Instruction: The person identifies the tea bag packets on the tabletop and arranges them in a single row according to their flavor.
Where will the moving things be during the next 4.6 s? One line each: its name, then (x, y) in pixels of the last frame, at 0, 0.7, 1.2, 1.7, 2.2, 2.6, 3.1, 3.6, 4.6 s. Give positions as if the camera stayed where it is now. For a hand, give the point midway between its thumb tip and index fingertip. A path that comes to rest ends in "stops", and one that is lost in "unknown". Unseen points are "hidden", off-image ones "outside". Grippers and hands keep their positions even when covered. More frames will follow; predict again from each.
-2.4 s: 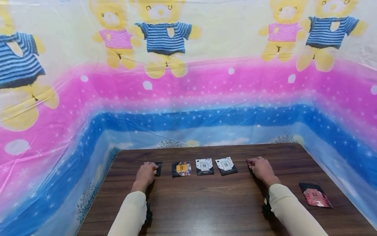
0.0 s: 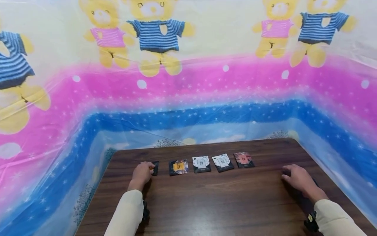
pink-red and black tea packet: (309, 188) (307, 186) (308, 186) (300, 180) (294, 177) (287, 172) (280, 168) (277, 166) (264, 161)
right hand: (274, 170) (288, 177) (292, 181) (285, 175) (280, 172) (274, 168) (268, 165) (265, 163) (254, 158)

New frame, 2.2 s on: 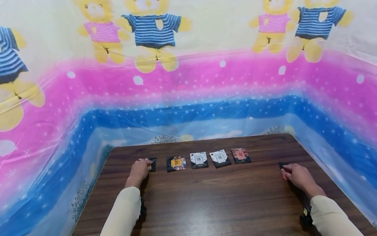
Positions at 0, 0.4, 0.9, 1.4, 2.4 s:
pink-red and black tea packet: (290, 172) (283, 168) (276, 163) (273, 162) (261, 157)
right hand: (276, 167) (271, 164) (264, 160) (262, 159) (251, 154)

